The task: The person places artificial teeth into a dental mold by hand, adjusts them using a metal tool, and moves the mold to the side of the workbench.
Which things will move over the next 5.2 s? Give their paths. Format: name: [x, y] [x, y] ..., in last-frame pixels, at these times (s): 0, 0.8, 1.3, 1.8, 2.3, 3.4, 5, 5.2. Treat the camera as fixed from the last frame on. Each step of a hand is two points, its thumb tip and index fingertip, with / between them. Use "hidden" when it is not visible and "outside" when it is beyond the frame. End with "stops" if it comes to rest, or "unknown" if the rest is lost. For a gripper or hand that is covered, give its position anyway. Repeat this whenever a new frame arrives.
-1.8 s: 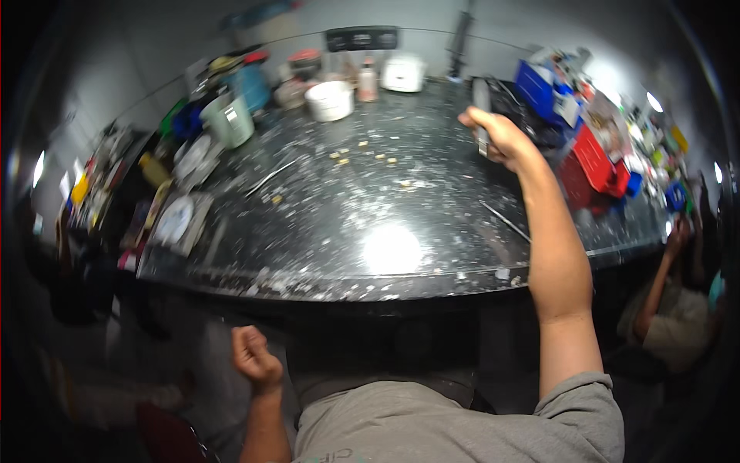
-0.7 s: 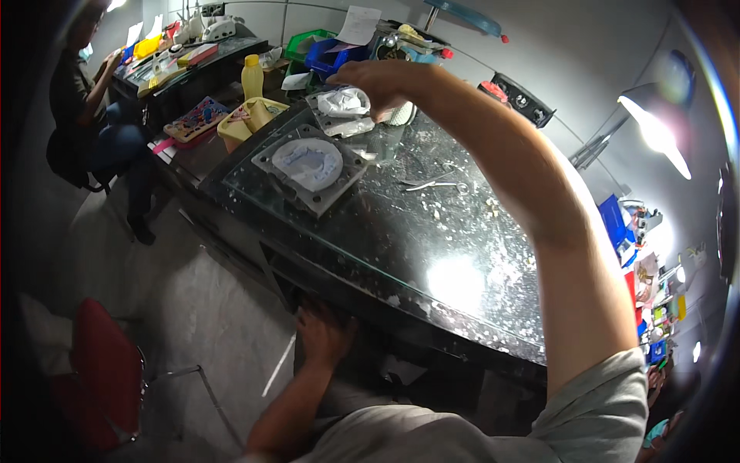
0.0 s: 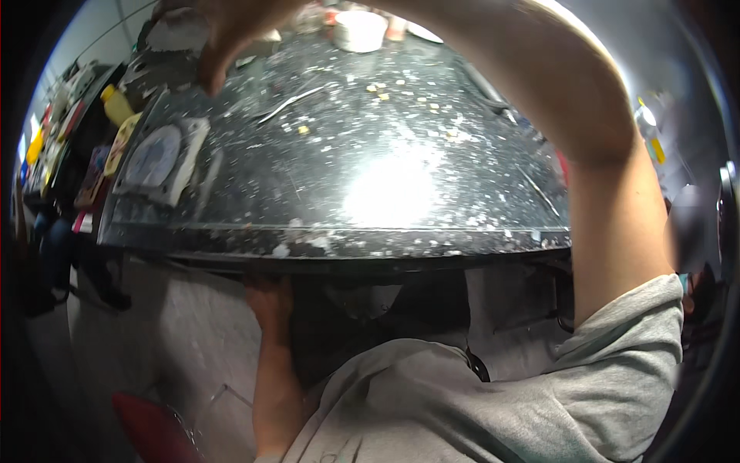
metal dental mold with white plaster: [176, 49] [477, 177] [483, 172] [490, 178] [499, 174] stops
right hand: [216, 85]/[189, 22] [481, 224]/[477, 130] [474, 212]/[486, 128] [500, 180]/[478, 160] [542, 135]/[548, 109] [282, 131]/[294, 158] [361, 296]/[335, 220] [428, 352]/[444, 277]

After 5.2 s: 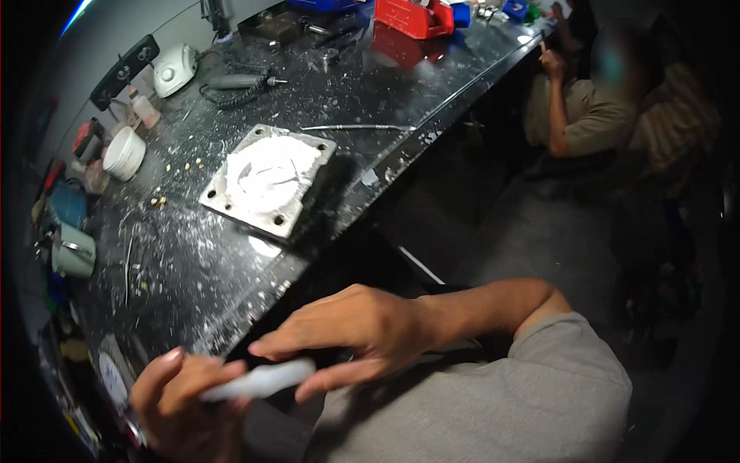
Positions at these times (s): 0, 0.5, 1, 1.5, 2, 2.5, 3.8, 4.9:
metal dental mold with white plaster: [268, 179] [268, 179] [232, 275] [234, 266] stops
small white glue bottle: [264, 380] [416, 197] [416, 147] [397, 148] [392, 152] [392, 150] [318, 68] [318, 68]
left hand: [217, 396]/[159, 347] [309, 224]/[177, 161] [252, 338]/[148, 237] [260, 314]/[136, 269] [254, 314]/[146, 260] [257, 318]/[142, 262] [273, 331]/[161, 247] [281, 317]/[156, 267]
right hand: [313, 395]/[259, 344] [429, 227]/[418, 203] [428, 160]/[416, 142] [404, 152]/[391, 142] [396, 157]/[383, 144] [397, 153]/[386, 142] [228, 167]/[214, 169] [435, 354]/[423, 357]

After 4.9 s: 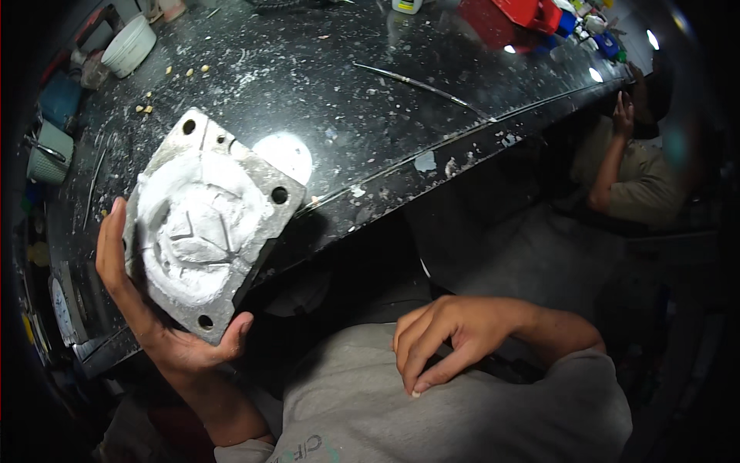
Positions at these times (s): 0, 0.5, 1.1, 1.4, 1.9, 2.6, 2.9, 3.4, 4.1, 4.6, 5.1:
metal dental mold with white plaster: [208, 226] [203, 223] [203, 224] [203, 225] [199, 227] [188, 246] [191, 245] [188, 243] [190, 242] [190, 243] [198, 235]
small ivory artificial tooth: [415, 394] [405, 124] [400, 132] [396, 136] [396, 127] [202, 214] [197, 215] [200, 214] [202, 201] [211, 223] [211, 223]
right hand: [423, 390]/[409, 390] [414, 128]/[413, 122] [412, 134]/[410, 123] [409, 137]/[412, 134] [419, 123]/[421, 116] [232, 205]/[225, 194] [227, 206]/[220, 198] [229, 210]/[222, 194] [214, 203]/[231, 187] [325, 225]/[326, 199] [380, 290]/[375, 259]

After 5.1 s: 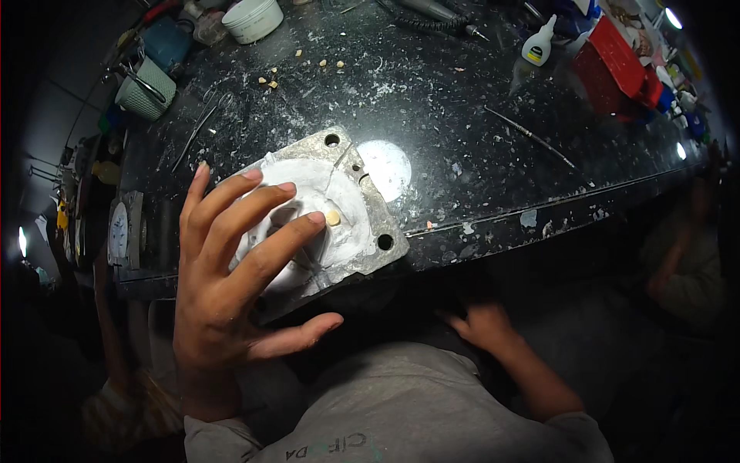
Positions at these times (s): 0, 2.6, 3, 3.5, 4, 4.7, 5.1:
small ivory artificial tooth: [340, 64] hidden [418, 305] [396, 287] [393, 293] [405, 310] [463, 274]
left hand: [328, 324]/[299, 223] [387, 341]/[392, 298] [388, 341]/[407, 321] [351, 306]/[385, 302] [367, 318]/[388, 297] [392, 326]/[401, 308] [372, 327]/[396, 298]
right hand: [438, 316]/[444, 285] [419, 343]/[412, 315] [401, 343]/[409, 323] [423, 322]/[428, 307] [401, 316]/[398, 305] [418, 324]/[416, 316] [462, 297]/[466, 283]

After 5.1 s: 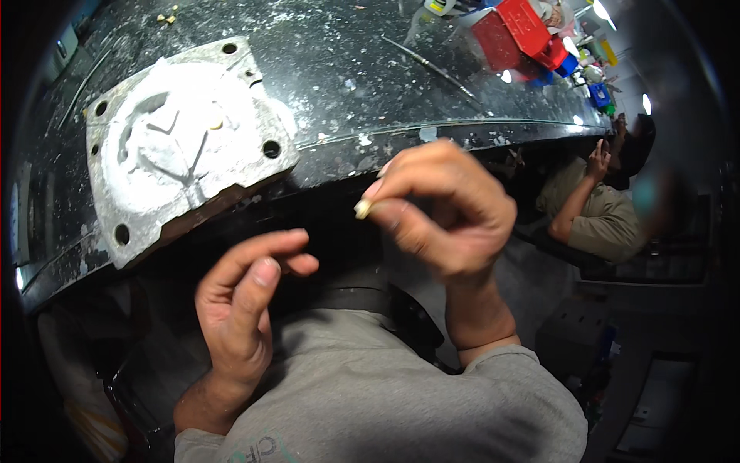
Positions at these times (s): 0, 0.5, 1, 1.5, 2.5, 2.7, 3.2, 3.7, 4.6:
metal dental mold with white plaster: [185, 141] [185, 141] [185, 141] [185, 141] [178, 154] [186, 156] [198, 152] [185, 151] [189, 142]
small ivory artificial tooth: [363, 208] [416, 103] [408, 104] [373, 80] [172, 106] [174, 107] [166, 107] [164, 107] [159, 104]
left hand: [271, 274]/[293, 238] [273, 295]/[274, 282] [275, 295]/[265, 277] [196, 442]/[73, 261] [260, 248]/[88, 90] [259, 242]/[96, 90] [251, 236]/[106, 95] [266, 244]/[95, 84] [247, 238]/[83, 97]
right hand: [372, 213]/[376, 193] [427, 104]/[427, 93] [420, 106]/[422, 98] [387, 82]/[391, 68] [208, 96]/[192, 81] [215, 97]/[199, 83] [204, 88]/[186, 71] [205, 87]/[188, 72] outside

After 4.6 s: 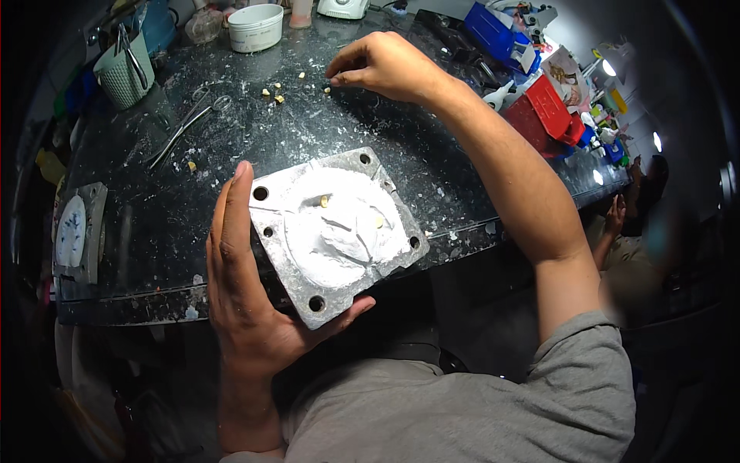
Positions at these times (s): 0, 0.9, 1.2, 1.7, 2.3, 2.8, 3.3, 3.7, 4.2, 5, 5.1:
metal dental mold with white plaster: [338, 231] [310, 226] [305, 223] [306, 224] [312, 229] [316, 231] [321, 233] [321, 227] [337, 228] [353, 220] [355, 218]
small ivory artificial tooth: [327, 89] [523, 179] [519, 184] [488, 198] [479, 201] [474, 206] [475, 205] [480, 191] [318, 199] [331, 198] [331, 198]
right hand: [331, 83]/[330, 73] [524, 178]/[516, 165] [524, 182]/[513, 175] [492, 199]/[492, 192] [482, 203]/[487, 199] [478, 204]/[482, 201] [479, 204]/[485, 203] [482, 192]/[485, 189] [336, 192]/[331, 186] [341, 186]/[341, 172] [344, 197]/[341, 184]

